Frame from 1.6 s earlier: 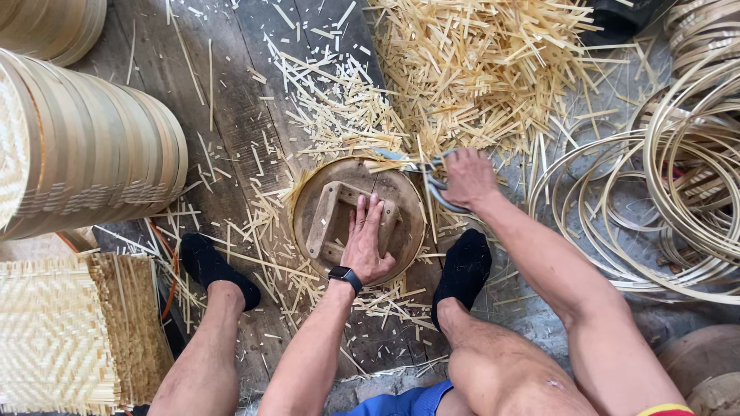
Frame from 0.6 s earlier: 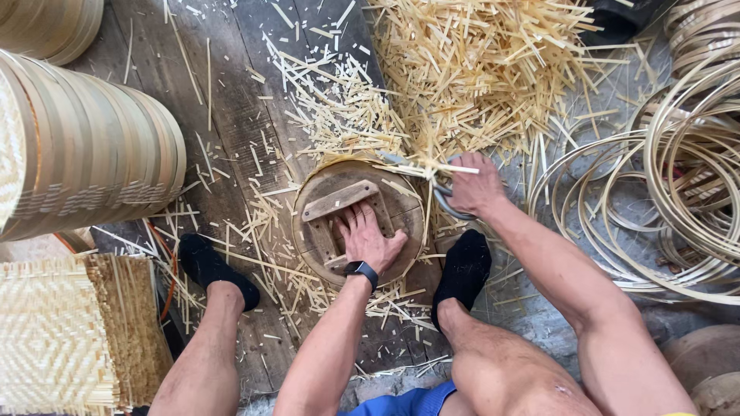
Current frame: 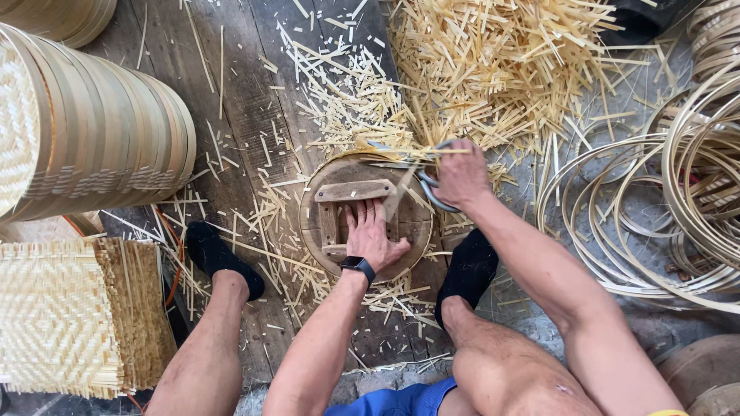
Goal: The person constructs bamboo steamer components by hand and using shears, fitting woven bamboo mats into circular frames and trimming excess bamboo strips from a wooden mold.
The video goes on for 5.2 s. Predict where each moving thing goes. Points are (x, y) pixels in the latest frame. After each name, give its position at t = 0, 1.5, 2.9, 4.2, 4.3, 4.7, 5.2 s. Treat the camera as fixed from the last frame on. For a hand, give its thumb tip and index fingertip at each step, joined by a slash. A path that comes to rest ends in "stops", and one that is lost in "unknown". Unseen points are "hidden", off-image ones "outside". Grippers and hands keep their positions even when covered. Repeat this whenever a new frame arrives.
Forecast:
metal shears: (419, 165) (422, 170) (480, 150) stops
round wooden mold with square handle: (367, 216) (364, 221) (369, 224) (363, 201) (365, 200) (367, 202) (367, 191)
round woven bamboo tray: (367, 216) (364, 221) (368, 226) (363, 200) (365, 200) (368, 202) (375, 161)
left hand: (405, 242)/(373, 197) (365, 266)/(386, 226) (378, 157)/(370, 159) (344, 264)/(344, 268) (350, 262)/(352, 266) (343, 256)/(335, 255) (330, 244)/(308, 217)
right hand: (433, 177)/(460, 161) (458, 173)/(459, 164) (425, 207)/(432, 209) (426, 221)/(429, 220) (426, 220)/(431, 221) (427, 219)/(438, 211) (370, 201)/(368, 178)

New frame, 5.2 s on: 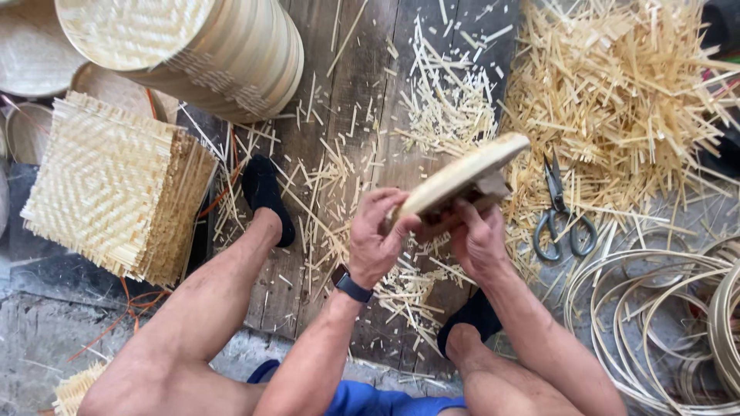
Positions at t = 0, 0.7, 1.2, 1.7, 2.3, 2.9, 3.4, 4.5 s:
round wooden mold with square handle: (462, 196) (489, 277) (478, 211) (464, 206) (455, 190) (449, 181) hidden (418, 192)
round woven bamboo tray: (460, 176) (393, 164) outside stops
square woven bamboo mat: (102, 183) (102, 183) (102, 183) (115, 198) (134, 211) outside (435, 155) (471, 191)
left hand: (417, 228)/(403, 197) (376, 208)/(381, 205) (267, 187)/(251, 161) (195, 242)/(142, 229) (201, 252)/(201, 262) outside (363, 266)/(371, 251) (428, 244)/(427, 245)
right hand: (457, 207)/(457, 186) (535, 281)/(512, 263) (535, 231)/(509, 215) (512, 241)/(492, 234) (492, 242)/(479, 259) (487, 238)/(477, 252) (559, 237)/(522, 225) (435, 242)/(441, 209)

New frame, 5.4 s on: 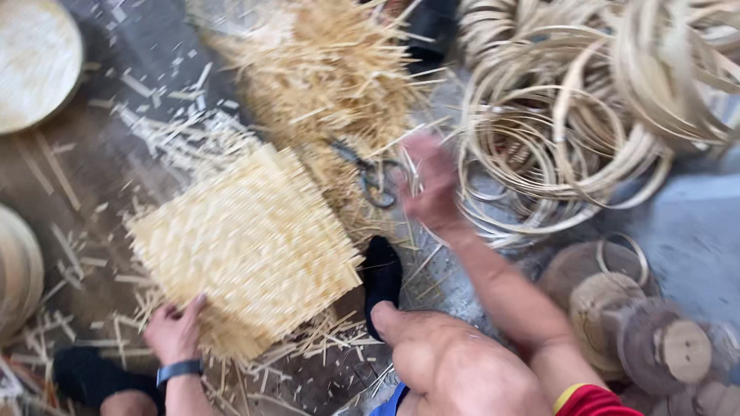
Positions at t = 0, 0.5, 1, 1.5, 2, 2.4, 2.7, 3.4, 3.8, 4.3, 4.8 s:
bamboo hoop: hidden (720, 34) (352, 111) (251, 196) (275, 254) (249, 227) (283, 260) (256, 239) (243, 240) (261, 249) (258, 244)
left hand: (201, 297)/(181, 304) (198, 290)/(144, 304) (144, 231)/(171, 213) (124, 247)/(147, 230) (130, 261)/(156, 292) (121, 275)/(148, 303) (143, 265)/(171, 279) (137, 277)/(161, 298) (132, 297)/(156, 298) (201, 297)/(189, 289) (197, 291)/(186, 284)
right hand: (399, 175)/(409, 150) (739, 108)/outside (499, 205)/(481, 197) (359, 157)/(352, 109) (326, 147)/(322, 176) (333, 145)/(332, 177) (334, 153)/(338, 188) (337, 159)/(339, 190) (322, 179)/(324, 186) (320, 214)/(316, 199) (318, 212)/(318, 202)

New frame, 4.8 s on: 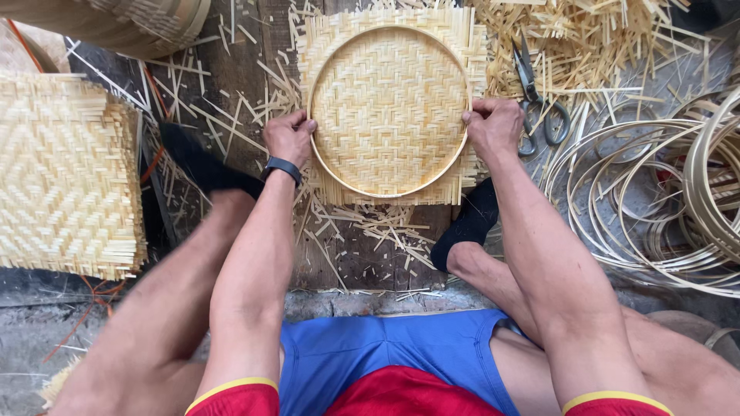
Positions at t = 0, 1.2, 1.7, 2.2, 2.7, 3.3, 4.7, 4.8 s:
square woven bamboo mat: (391, 109) (391, 109) (413, 105) (408, 117) (402, 127) (419, 120) (452, 81) (452, 81)
bamboo hoop: (390, 111) (393, 132) (415, 112) (409, 120) (403, 127) (422, 120) (451, 85) (451, 85)
left hand: (312, 123)/(306, 110) (326, 129)/(317, 119) (405, 52)/(406, 50) (403, 52)/(392, 69) (402, 51)/(387, 72) (340, 77)/(340, 104) (308, 61)/(305, 75) (314, 67)/(319, 85)
right hand: (467, 114)/(473, 103) (461, 128)/(472, 114) (376, 199)/(369, 161) (417, 58)/(426, 83) (460, 76)/(450, 103) (354, 51)/(391, 71) (499, 58)/(512, 50) (489, 75)/(502, 67)

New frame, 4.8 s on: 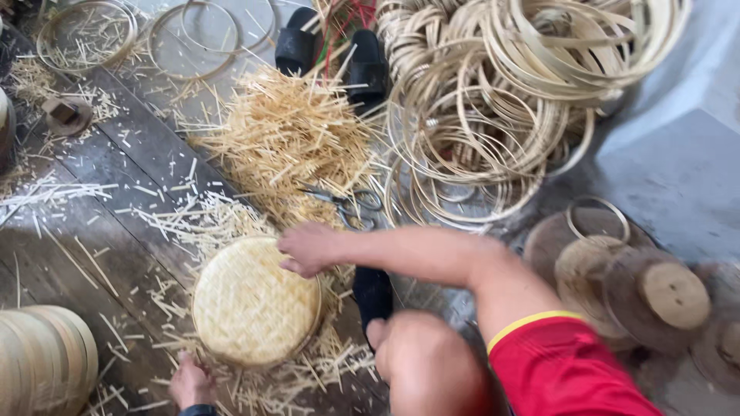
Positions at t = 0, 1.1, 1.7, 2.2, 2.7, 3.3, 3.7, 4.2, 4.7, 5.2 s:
metal shears: (345, 203) (345, 203) (352, 228) (304, 239) (304, 239) (319, 239) (303, 247) (287, 255) (307, 252) (315, 255)
round wooden mold with square handle: hidden (285, 301) (276, 304) (280, 309) (271, 320) (269, 321) (275, 320) (272, 336) (273, 333) (277, 331)
square woven bamboo mat: (256, 300) (285, 283) (266, 288) (270, 295) (277, 301) (269, 302) (267, 304) (262, 322) stops
bamboo hoop: (257, 303) (285, 283) (266, 288) (270, 295) (277, 301) (269, 302) (268, 304) (262, 322) stops
left hand: (179, 349)/(197, 352) (246, 305)/(209, 317) (310, 287)/(258, 286) (314, 296)/(266, 285) (309, 309)/(262, 286) (304, 330)/(280, 287) (308, 343)/(293, 295) (310, 315)/(264, 315) (317, 330)/(270, 310) (319, 341)/(283, 309)
right hand: (283, 267)/(291, 252) (350, 237)/(350, 238) (380, 261)/(384, 253) (342, 262)/(343, 241) (329, 259)/(329, 243) (343, 259)/(340, 250) (333, 258)/(339, 250) (326, 266)/(331, 254) (343, 275)/(346, 247) (345, 264)/(356, 257)

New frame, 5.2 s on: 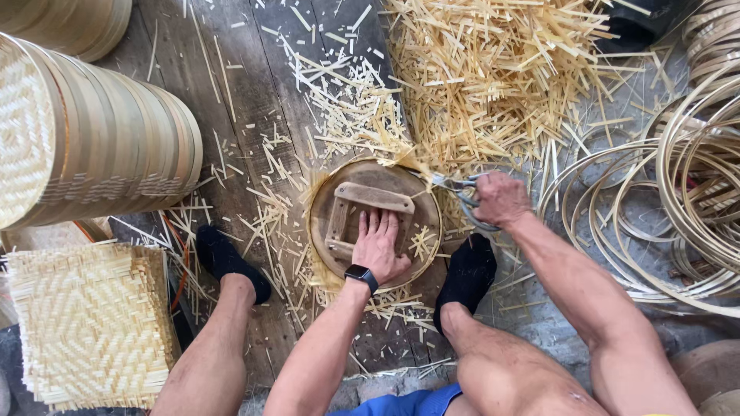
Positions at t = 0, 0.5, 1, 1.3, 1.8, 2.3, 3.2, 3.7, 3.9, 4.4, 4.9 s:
metal shears: (457, 186) (455, 182) (453, 182) (425, 168) (427, 170) (424, 168) (428, 171) (429, 169) (455, 179) (452, 178) (427, 166)
left hand: (407, 255)/(389, 207) (391, 269)/(393, 217) (395, 245)/(370, 201) (414, 223)/(367, 186) (408, 242)/(384, 190) (396, 255)/(392, 203) (415, 235)/(379, 196) (408, 250)/(389, 202) (402, 261)/(393, 212) (381, 273)/(394, 225) (377, 274)/(394, 234)
right hand: (471, 192)/(487, 191) (475, 185)/(488, 184) (474, 185)/(488, 185) (456, 173)/(465, 172) (458, 180)/(465, 174) (451, 176)/(459, 174) (450, 181)/(465, 171) (451, 180)/(466, 167) (471, 179)/(482, 175) (473, 179)/(481, 176) (459, 172)/(467, 170)

